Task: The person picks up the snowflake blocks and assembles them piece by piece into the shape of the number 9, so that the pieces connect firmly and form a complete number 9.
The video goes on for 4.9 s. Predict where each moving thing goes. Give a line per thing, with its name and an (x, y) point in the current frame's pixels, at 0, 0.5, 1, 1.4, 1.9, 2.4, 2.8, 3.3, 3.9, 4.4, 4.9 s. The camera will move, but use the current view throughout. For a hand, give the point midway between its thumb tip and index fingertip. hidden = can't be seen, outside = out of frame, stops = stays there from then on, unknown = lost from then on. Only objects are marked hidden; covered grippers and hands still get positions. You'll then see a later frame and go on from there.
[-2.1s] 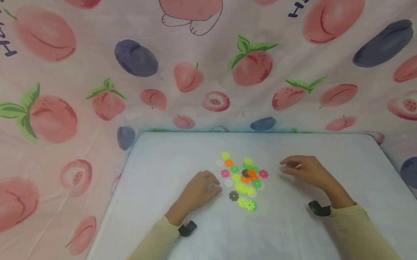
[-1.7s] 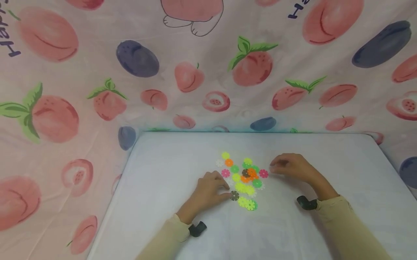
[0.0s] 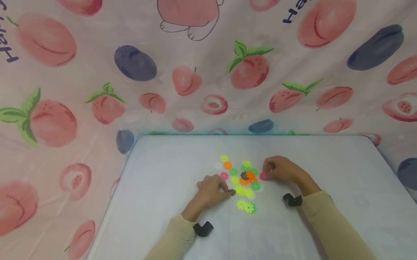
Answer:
brown snowflake block: (232, 192) (226, 178) (228, 176) (233, 176) (235, 179) (234, 178) (234, 178) (232, 178) (232, 178) (232, 180) (227, 181)
pink snowflake block: (263, 176) (262, 175) (255, 176) (248, 174) (244, 176) (242, 176) (241, 177) (239, 178) (238, 178) (238, 178) (236, 180)
left hand: (230, 193) (225, 177) (228, 176) (231, 176) (233, 177) (232, 177) (233, 177) (232, 176) (232, 176) (231, 178) (227, 178)
right hand: (265, 174) (262, 174) (256, 174) (250, 176) (247, 179) (245, 178) (244, 179) (242, 181) (243, 181) (241, 183) (246, 180)

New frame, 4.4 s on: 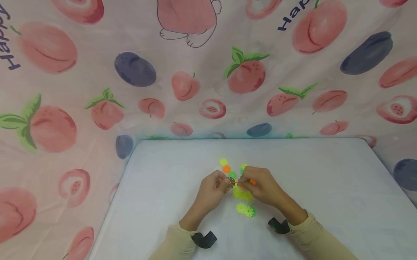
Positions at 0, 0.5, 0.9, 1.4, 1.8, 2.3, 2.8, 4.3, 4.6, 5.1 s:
brown snowflake block: (231, 183) (227, 184) (223, 182) (221, 181) (220, 181) (218, 182) (223, 185) (230, 183) stops
pink snowflake block: (237, 181) (235, 183) (230, 182) (228, 180) (226, 180) (225, 181) (230, 186) (237, 182) stops
green snowflake block: (255, 190) (255, 190) (255, 190) (255, 190) (256, 188) (255, 187) (253, 187) (246, 181) stops
left hand: (230, 181) (226, 181) (221, 182) (220, 181) (218, 181) (217, 181) (222, 184) (230, 182) stops
right hand: (240, 185) (245, 183) (254, 184) (256, 187) (257, 188) (257, 185) (253, 184) (248, 182) stops

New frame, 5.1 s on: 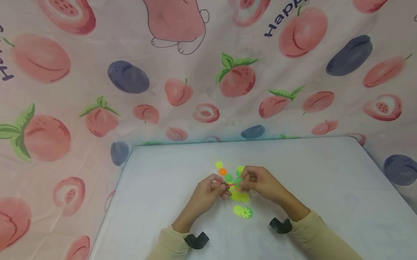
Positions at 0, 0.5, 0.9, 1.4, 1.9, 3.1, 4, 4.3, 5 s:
brown snowflake block: (226, 186) (229, 193) (228, 195) (225, 195) (225, 196) (224, 201) stops
pink snowflake block: (232, 185) (230, 189) (229, 190) hidden hidden (225, 193) (226, 195) (225, 196) hidden
green snowflake block: (238, 182) (236, 183) (232, 183) (231, 184) (229, 184) (227, 185) (228, 186) stops
orange snowflake block: (245, 180) (245, 180) (245, 180) (245, 180) (245, 180) (246, 181) (237, 185) stops
right hand: (241, 183) (239, 180) (245, 175) (247, 177) (246, 180) (245, 181) (239, 185) stops

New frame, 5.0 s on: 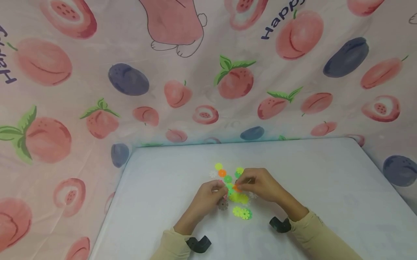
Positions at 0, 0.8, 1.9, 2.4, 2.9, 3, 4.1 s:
brown snowflake block: (223, 204) (223, 205) (233, 206) (231, 208) stops
right hand: (238, 188) (237, 189) (243, 179) (246, 183) stops

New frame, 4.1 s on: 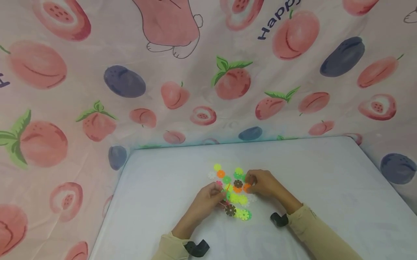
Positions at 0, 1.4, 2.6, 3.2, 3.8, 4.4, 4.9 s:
brown snowflake block: (230, 210) (218, 209) (218, 210) (217, 211) (219, 211) (222, 212) (231, 221)
pink snowflake block: (225, 204) (221, 203) (222, 203) (221, 204) (221, 204) (224, 205) (228, 213)
green snowflake block: (226, 196) (225, 197) (225, 198) (225, 198) (226, 198) (227, 199) (226, 206)
orange snowflake block: (227, 188) (227, 192) (227, 192) (228, 192) (229, 193) (228, 194) (229, 199)
orange snowflake block: (247, 187) (238, 187) (238, 188) (237, 188) (236, 189) (235, 189) (232, 192)
right hand: (247, 186) (238, 186) (239, 186) (239, 186) (238, 187) (236, 185) (234, 187)

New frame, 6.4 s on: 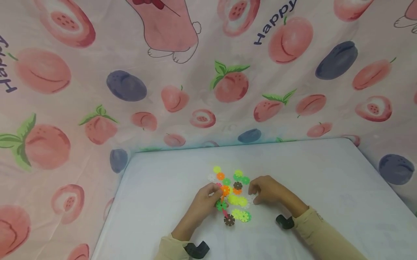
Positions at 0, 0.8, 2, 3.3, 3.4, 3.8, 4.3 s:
brown snowflake block: (229, 220) (230, 221) (228, 224) (220, 223) (220, 223) (221, 224) (235, 223)
white snowflake block: (251, 198) (247, 191) (236, 190) (233, 189) stops
right hand: (253, 199) (250, 192) (239, 191) (235, 192) (235, 192) (234, 192) (233, 189)

